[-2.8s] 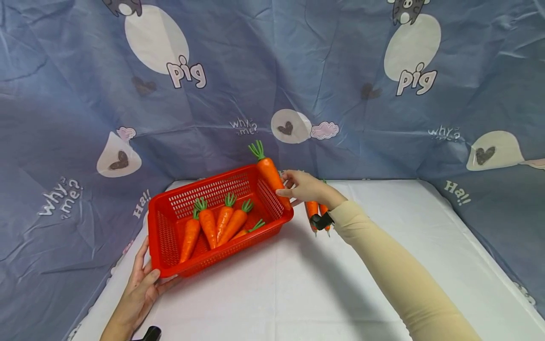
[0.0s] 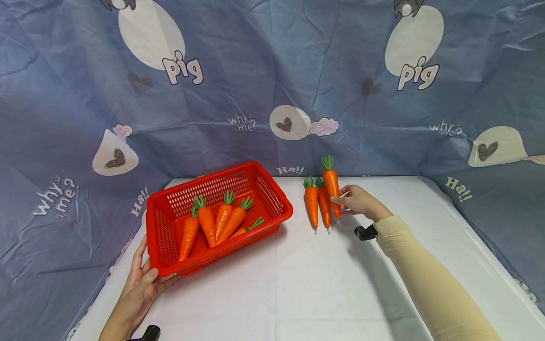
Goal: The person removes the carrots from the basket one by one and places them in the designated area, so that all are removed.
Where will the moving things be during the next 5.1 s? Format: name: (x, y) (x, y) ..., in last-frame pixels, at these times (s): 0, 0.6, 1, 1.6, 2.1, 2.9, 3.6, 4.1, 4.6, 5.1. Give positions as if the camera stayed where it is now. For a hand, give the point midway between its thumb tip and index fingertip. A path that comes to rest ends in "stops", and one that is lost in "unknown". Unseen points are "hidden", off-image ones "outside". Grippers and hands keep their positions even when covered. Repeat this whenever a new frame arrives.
orange toy carrot: (332, 187) (341, 194) (342, 199) (342, 202) (340, 202) (340, 202) (340, 202) (337, 201) stops
right hand: (328, 198) (336, 206) (338, 210) (338, 212) (337, 213) (336, 213) (338, 211) (337, 210) (339, 201) (322, 188)

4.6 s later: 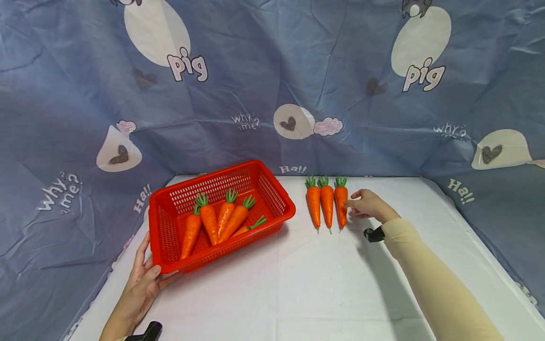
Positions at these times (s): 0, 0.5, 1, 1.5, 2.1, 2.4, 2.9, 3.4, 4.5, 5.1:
right hand: (342, 201) (325, 188) (298, 182) (273, 183) (244, 196) (232, 202) (219, 211) (213, 218) (209, 227) (210, 229)

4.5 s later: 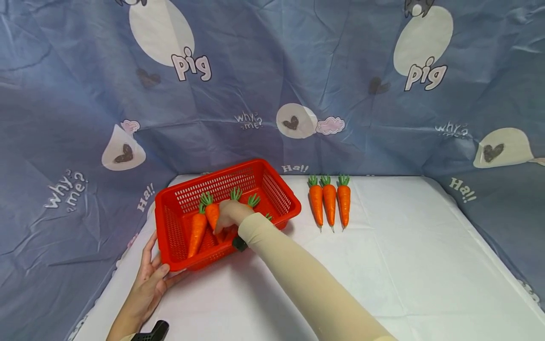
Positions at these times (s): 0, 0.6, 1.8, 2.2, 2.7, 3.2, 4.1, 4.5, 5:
orange toy carrot: (213, 217) (212, 217) (210, 216) (210, 213) (212, 214) (219, 209) (234, 192) (239, 188) (251, 180)
right hand: (213, 226) (214, 227) (210, 229) (210, 225) (214, 222) (220, 217) (235, 207) (238, 199) (250, 193)

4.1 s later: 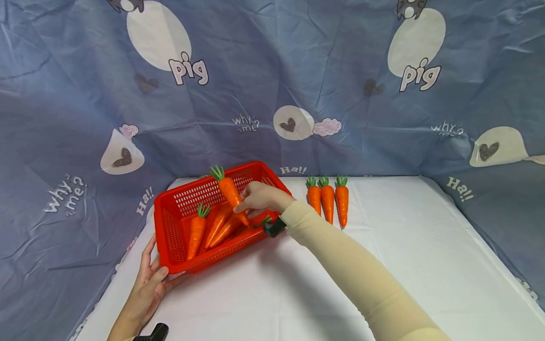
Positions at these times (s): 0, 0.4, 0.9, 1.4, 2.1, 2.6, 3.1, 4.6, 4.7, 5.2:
orange toy carrot: (232, 194) (237, 190) (249, 182) (264, 176) (293, 173) (313, 174) (327, 180) (353, 191) (355, 192) (361, 201)
right hand: (233, 209) (236, 201) (248, 194) (265, 188) (292, 185) (310, 186) (324, 189) (349, 201) (350, 203) (354, 211)

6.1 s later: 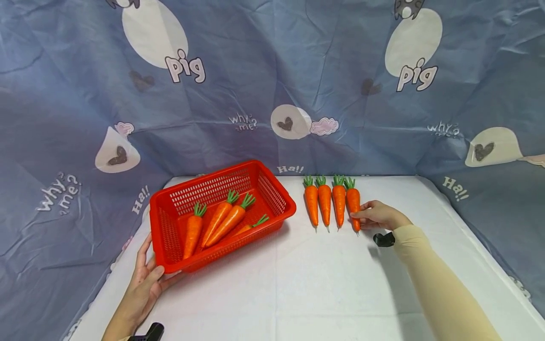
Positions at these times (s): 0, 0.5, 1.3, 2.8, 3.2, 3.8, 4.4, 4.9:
right hand: (349, 214) (348, 212) (352, 210) (275, 178) (250, 179) (212, 196) (187, 217) (181, 221)

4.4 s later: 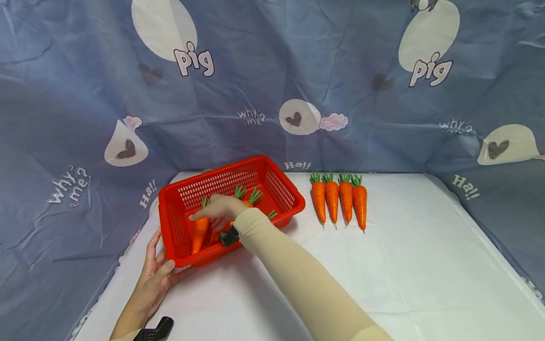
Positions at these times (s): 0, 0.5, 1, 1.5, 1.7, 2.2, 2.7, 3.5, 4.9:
orange toy carrot: (200, 230) (200, 230) (200, 231) (194, 232) (190, 232) (189, 230) (190, 228) (203, 215) (246, 205)
right hand: (194, 212) (189, 216) (188, 222) (186, 222) (182, 226) (181, 230) (182, 230) (196, 210) (239, 200)

